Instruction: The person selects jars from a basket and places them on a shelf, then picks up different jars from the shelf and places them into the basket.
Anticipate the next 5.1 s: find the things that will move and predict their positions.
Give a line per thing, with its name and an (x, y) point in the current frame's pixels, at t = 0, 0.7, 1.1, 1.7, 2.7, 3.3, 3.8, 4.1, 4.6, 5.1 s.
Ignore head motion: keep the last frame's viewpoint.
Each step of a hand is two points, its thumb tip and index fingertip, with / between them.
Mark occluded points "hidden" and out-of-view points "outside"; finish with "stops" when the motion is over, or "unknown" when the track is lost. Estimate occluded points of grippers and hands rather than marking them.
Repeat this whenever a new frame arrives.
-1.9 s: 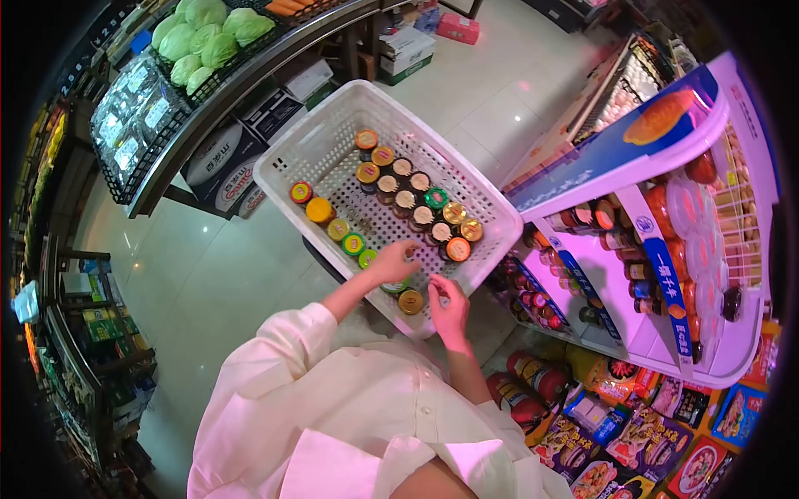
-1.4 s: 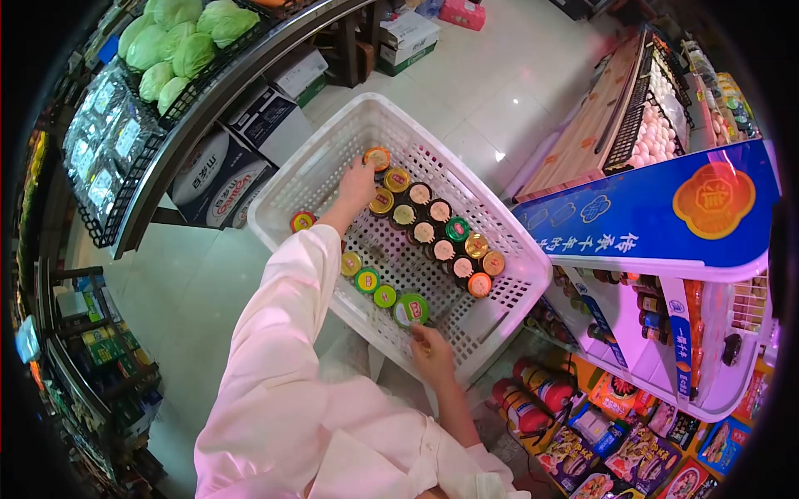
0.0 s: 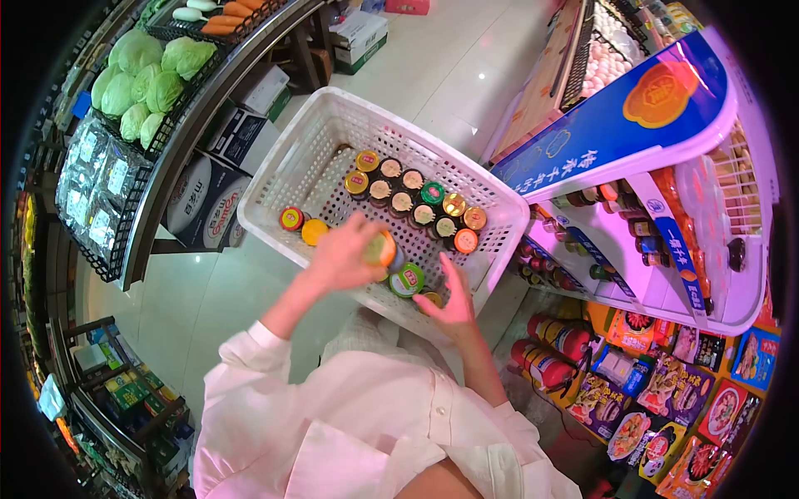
orange-lidded sauce jar: (382, 251) (551, 341) (566, 354) (593, 367) (608, 368) (596, 359) (594, 370) (594, 360) (595, 348) (594, 332)
left hand: (381, 269)/(385, 229) (526, 350)/(528, 299) (544, 336)/(544, 305) (558, 361)/(559, 317) (564, 379)/(576, 321) (556, 372)/(569, 327) (550, 387)/(568, 346) (557, 369)/(575, 324) (566, 352)/(580, 312) (561, 340)/(580, 297)
right hand: (420, 297)/(444, 257) (499, 343)/(520, 292) (548, 348)/(563, 300) (543, 357)/(583, 321) (606, 368)/(605, 322) (579, 365)/(594, 320) (571, 383)/(589, 330) (572, 375)/(595, 324) (566, 355)/(598, 313) (569, 337)/(598, 307)

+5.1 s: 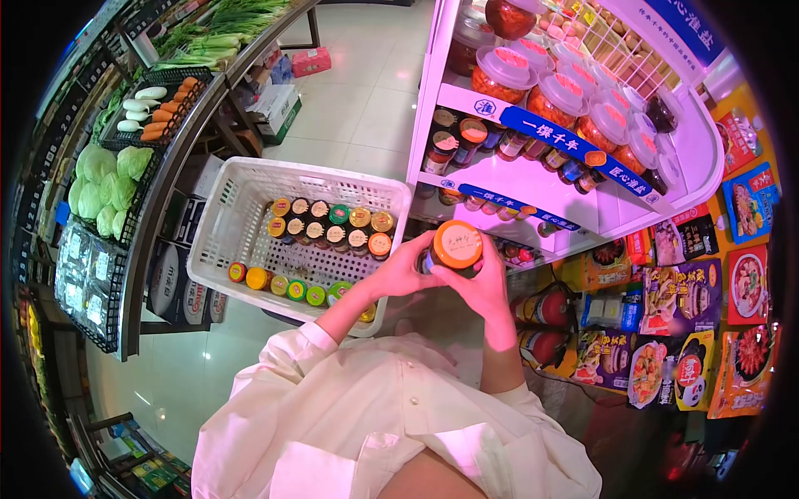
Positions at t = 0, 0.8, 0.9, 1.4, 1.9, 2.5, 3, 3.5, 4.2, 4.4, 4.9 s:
orange-lidded sauce jar: (453, 249) (483, 154) (480, 152) (470, 157) stops
left hand: (445, 281)/(450, 231) (426, 259)/(418, 236) (420, 259)/(413, 236) (411, 259)/(408, 239) (411, 263)/(406, 243) (410, 280)/(404, 259) (387, 280)/(380, 264) (380, 281)/(375, 267) stops
right hand: (438, 269)/(464, 229) (466, 156)/(500, 148) (463, 154)/(497, 148) (453, 160)/(482, 151) (453, 166)/(482, 151) (453, 167)/(485, 151) (424, 225)/(444, 201) (429, 179)/(450, 162) (440, 183)/(451, 163) (442, 181)/(450, 164) (451, 182)/(459, 169)

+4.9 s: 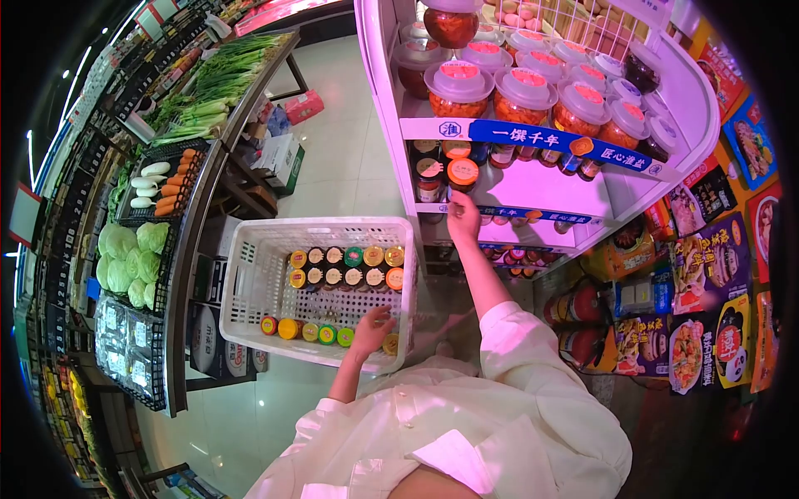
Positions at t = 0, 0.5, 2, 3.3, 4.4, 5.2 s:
left hand: (394, 321)/(389, 307) (392, 324)/(386, 311) (389, 327)/(383, 313) (391, 327)/(384, 315) (311, 298)/(303, 289) (304, 287)/(292, 274)
right hand: (448, 205)/(453, 191) (464, 152)/(481, 144) (439, 179)/(482, 156) (451, 156)/(469, 137) (367, 339)/(362, 335) (367, 338)/(359, 333)

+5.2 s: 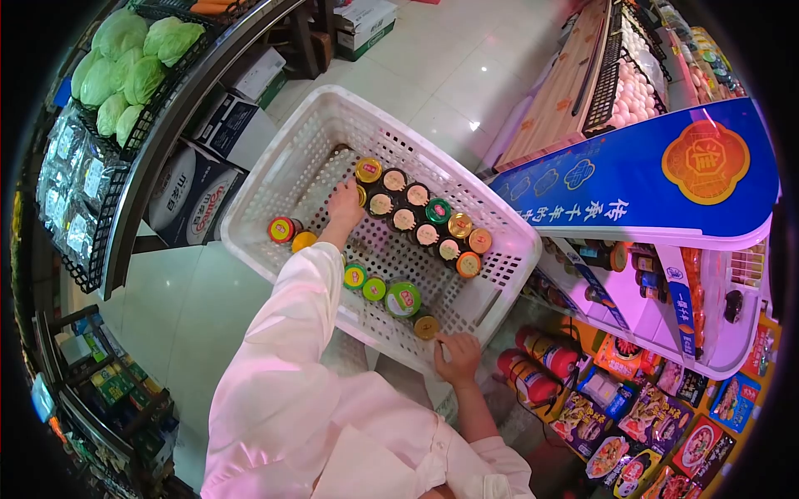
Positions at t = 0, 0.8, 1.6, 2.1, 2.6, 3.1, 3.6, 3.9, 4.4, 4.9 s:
gold-lidded jar with blue label: (356, 196) (423, 311) (557, 396) (560, 393) (563, 399) (592, 408) (599, 400) (582, 387) (605, 362) (637, 288)
left hand: (359, 211)/(351, 186) (413, 316)/(397, 273) (558, 414)/(565, 370) (547, 413)/(562, 359) (560, 415)/(571, 372) (591, 409)/(606, 371) (574, 396)/(601, 369) (558, 396)/(581, 356) (565, 377)/(585, 347) (546, 375)/(554, 348)
right hand: (441, 343)/(439, 337) (439, 358)/(478, 322) (544, 416)/(527, 371) (553, 408)/(577, 364) (572, 396)/(582, 359) (604, 405)/(612, 374) (578, 398)/(611, 379) (557, 398)/(585, 370) (593, 358)/(607, 350) (628, 283)/(642, 281)

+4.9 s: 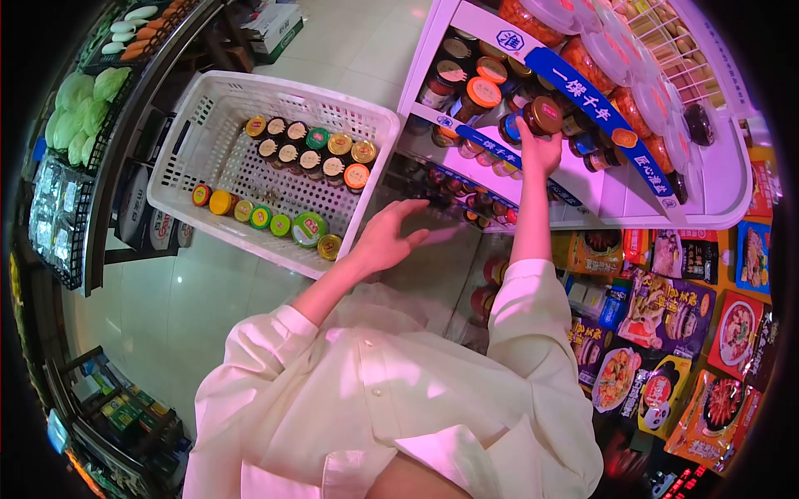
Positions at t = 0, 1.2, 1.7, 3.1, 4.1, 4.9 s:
gold-lidded jar with blue label: (533, 121) (518, 93) stops
gold-lidded jar with blue label: (257, 127) (257, 127) (257, 127) (254, 127) (243, 180) (379, 185)
left hand: (424, 235)/(424, 201) (404, 236)/(400, 209) (378, 229)/(375, 205) (252, 141)/(258, 121) (224, 193)/(229, 151) (338, 186)/(354, 150)
right hand: (517, 119)/(545, 119) (502, 99)/(524, 102) (495, 134)/(520, 129) (312, 231)/(305, 220) (259, 222)/(277, 164) (359, 216)/(363, 172)

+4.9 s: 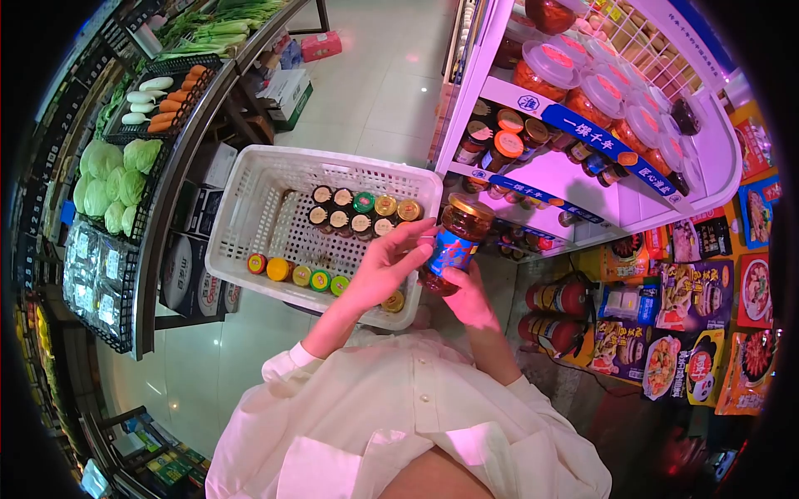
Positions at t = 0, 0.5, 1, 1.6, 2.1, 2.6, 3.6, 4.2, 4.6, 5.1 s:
gold-lidded jar with blue label: (454, 245) (445, 224) (397, 213) (418, 224) (472, 257) (549, 202) (535, 158) (534, 160) (526, 162) (526, 162)
left hand: (427, 250)/(432, 219) (463, 249)/(435, 203) (386, 204)/(392, 189) (435, 258)/(408, 201) (472, 272)/(448, 236) (486, 285)/(488, 243) (472, 284)/(469, 258) (460, 287)/(456, 263) (418, 277)/(413, 259) (373, 277)/(369, 264)
right hand: (445, 272)/(437, 235) (418, 266)/(464, 217) (425, 280)/(450, 227) (439, 282)/(467, 236) (447, 267)/(501, 224) (537, 206)/(571, 183) (523, 161)/(545, 142) (520, 163)/(545, 143) (426, 259)/(428, 245) (388, 277)/(380, 267)

